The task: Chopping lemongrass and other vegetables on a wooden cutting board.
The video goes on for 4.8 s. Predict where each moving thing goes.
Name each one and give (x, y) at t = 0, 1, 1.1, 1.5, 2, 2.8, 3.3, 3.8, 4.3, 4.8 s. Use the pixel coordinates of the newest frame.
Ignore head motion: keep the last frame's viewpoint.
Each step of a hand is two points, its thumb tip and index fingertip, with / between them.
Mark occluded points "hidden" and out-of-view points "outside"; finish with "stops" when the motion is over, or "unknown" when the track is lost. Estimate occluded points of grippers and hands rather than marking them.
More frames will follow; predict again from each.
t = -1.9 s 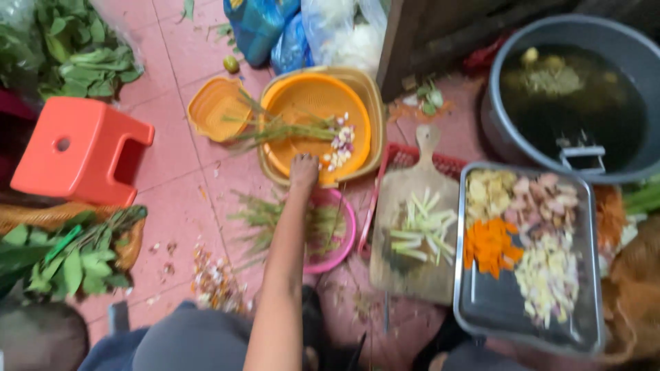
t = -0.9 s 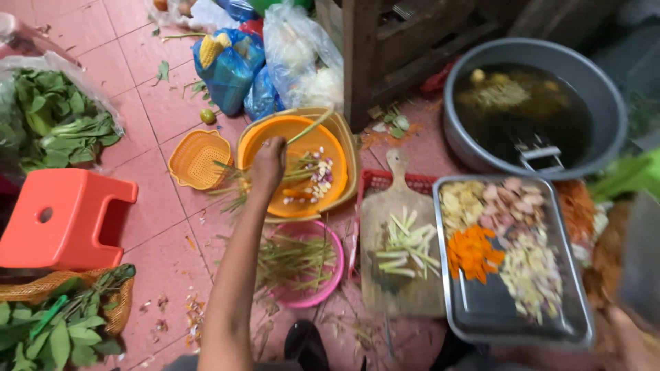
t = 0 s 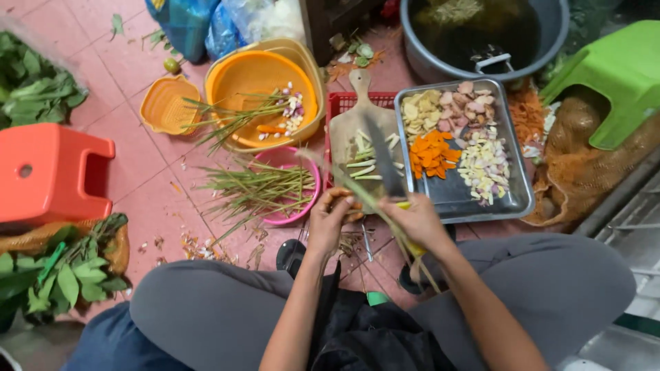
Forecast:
knife with yellow handle: (391, 181) (471, 158) (445, 168) (388, 182) (359, 216) (404, 197) (381, 182) (362, 203) stops
lemongrass stalk: (384, 214) (428, 184) (431, 217) (355, 201) (299, 218) (288, 173) (303, 213) (298, 209) (301, 206) (306, 201)
left hand: (349, 200)/(349, 193) (288, 198)/(281, 193) (282, 194)/(275, 185) (286, 191)/(294, 191) (295, 189)/(303, 181) (297, 174)/(299, 169) (330, 204)/(331, 201) (323, 194)/(323, 196) (326, 193)/(325, 194) (328, 189)/(329, 189)
right hand: (380, 206)/(381, 206) (441, 200)/(439, 202) (424, 204)/(423, 205) (375, 220)/(373, 218) (354, 239)/(352, 236) (399, 215)/(404, 201) (384, 210)/(394, 188) (374, 235)/(371, 205) (370, 235)/(367, 206) (374, 232)/(365, 202)

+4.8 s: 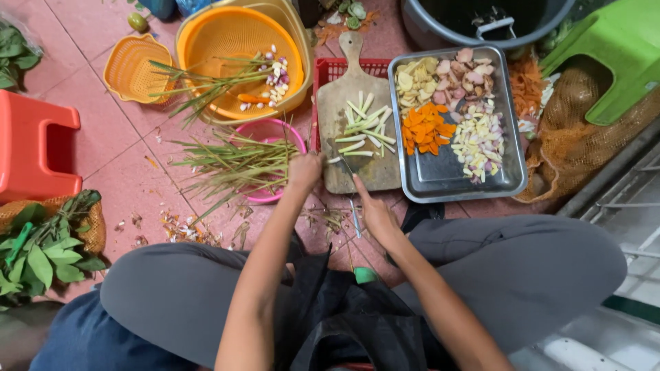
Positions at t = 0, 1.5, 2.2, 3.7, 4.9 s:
knife with yellow handle: (352, 173) (361, 184) (348, 171) (393, 205) (399, 112)
lemongrass stalk: (294, 173) (303, 183) (298, 173) hidden hidden
lemongrass stalk: hidden hidden hidden (223, 110) (369, 172)
pile of cut lemongrass pieces: (365, 127) (365, 127) (365, 127) (386, 159) (376, 112)
left hand: (317, 161)/(319, 160) (332, 177)/(336, 169) (327, 167)/(325, 163) (248, 96)/(245, 91) (372, 158)/(374, 154)
right hand: (367, 206)/(357, 175) (382, 217)/(375, 189) (366, 204)/(357, 175) (392, 222)/(406, 200) (378, 141)/(376, 145)

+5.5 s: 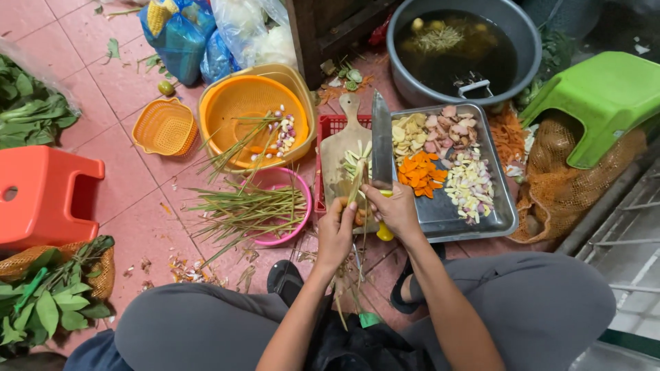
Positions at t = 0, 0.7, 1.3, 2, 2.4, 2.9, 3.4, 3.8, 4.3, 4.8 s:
knife with yellow handle: (383, 163) (450, 136) (456, 159) (396, 202) (366, 213) (360, 212) (355, 209) (355, 211) (371, 205) (374, 196)
lemongrass stalk: (349, 211) (333, 239) (184, 174) (311, 219) (292, 229) (292, 223) (290, 220) (287, 219) hidden hidden
left hand: (353, 205)/(357, 206) (346, 205)/(341, 200) (252, 151)/(258, 145) (329, 207)/(335, 221) (335, 203)/(326, 214) (336, 203)/(325, 211) (337, 207)/(328, 206) (337, 207)/(328, 206) (302, 162)/(302, 152) (319, 176)/(318, 172)
right hand: (365, 188)/(365, 189) (417, 163)/(418, 163) (431, 183)/(426, 172) (397, 221)/(409, 193) (375, 240)/(372, 213) (373, 241)/(365, 214) (369, 243)/(362, 210) (370, 237)/(360, 209) (390, 224)/(376, 200) (363, 215)/(365, 205)

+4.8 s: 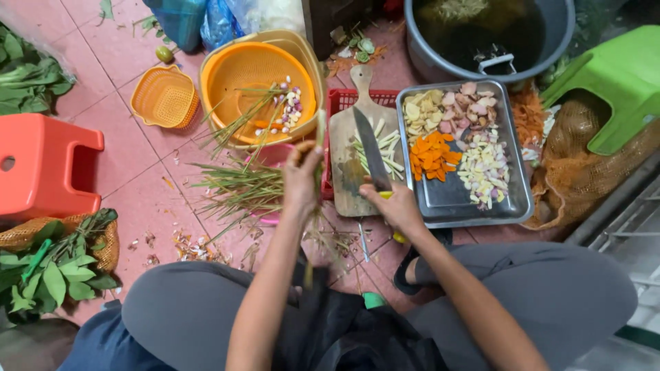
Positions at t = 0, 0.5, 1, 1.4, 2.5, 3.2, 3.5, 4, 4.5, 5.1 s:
knife with yellow handle: (377, 170) (381, 169) (484, 119) (469, 122) (404, 161) (387, 128) (358, 146) (376, 152) (399, 110) (408, 153)
lemongrass stalk: (316, 185) (362, 202) (447, 151) (429, 161) (377, 171) (281, 182) (253, 188) hidden hidden hidden
lemongrass stalk: hidden hidden hidden hidden hidden hidden hidden (247, 125) (337, 137) (382, 208)
left hand: (319, 148)/(318, 144) (346, 163)/(342, 157) (219, 89)/(217, 83) (378, 178)/(387, 174) (367, 177)/(372, 170) (317, 165)/(315, 168) (287, 182)/(286, 172) (265, 128)/(266, 131) (321, 170)/(327, 166) (373, 193)/(373, 181)
right hand: (365, 190)/(367, 179) (360, 194)/(364, 188) (451, 147)/(450, 142) (442, 145)/(439, 142) (396, 172)/(396, 144) (382, 135)/(395, 136) (367, 156)/(373, 138) (371, 162)/(385, 138) (377, 127)/(371, 118) (382, 186)/(379, 175)

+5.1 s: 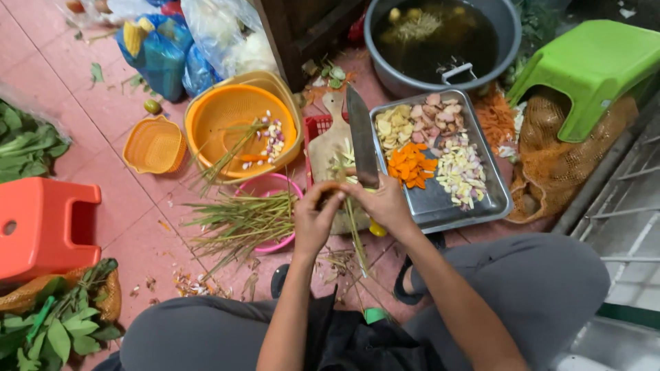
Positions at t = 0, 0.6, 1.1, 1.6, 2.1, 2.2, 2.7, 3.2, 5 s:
knife with yellow handle: (366, 158) (381, 180) (358, 194) (359, 186) (354, 184) (359, 185) (371, 206) (387, 156) (488, 132)
lemongrass stalk: (351, 211) (380, 231) (347, 221) (291, 238) (292, 242) (294, 243) (300, 231) (323, 215) hidden
left hand: (340, 198)/(339, 188) (224, 173)/(224, 171) (323, 181)/(324, 167) (348, 197)/(344, 188) (349, 206)/(346, 195) (355, 207)/(352, 196) (278, 170)/(285, 164) (344, 196)/(346, 195) (240, 150)/(237, 146)
right hand: (347, 190)/(344, 182) (366, 200)/(365, 205) (347, 214)/(346, 212) (359, 199)/(363, 178) (360, 203)/(361, 186) (361, 206)/(362, 192) (357, 214)/(364, 223) (373, 167)/(378, 156) (478, 152)/(491, 134)

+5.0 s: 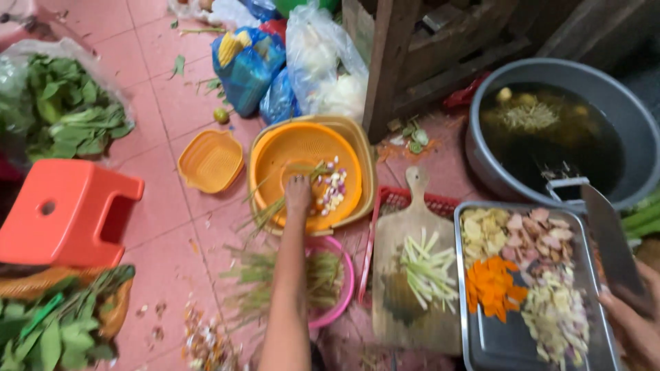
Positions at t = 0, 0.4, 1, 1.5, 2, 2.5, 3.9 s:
knife with yellow handle: (622, 273) (597, 260) (548, 235) (492, 283) (455, 305) (443, 301) (407, 310)
lemongrass stalk: (284, 198) (286, 210) (398, 196) (459, 316) (467, 353) (428, 330) (341, 286)
left hand: (309, 189)/(307, 183) (314, 189)/(305, 184) (398, 201)/(409, 201) (447, 307)/(443, 277) (329, 269)/(331, 264) (397, 309)/(398, 293) (386, 284)/(378, 282)

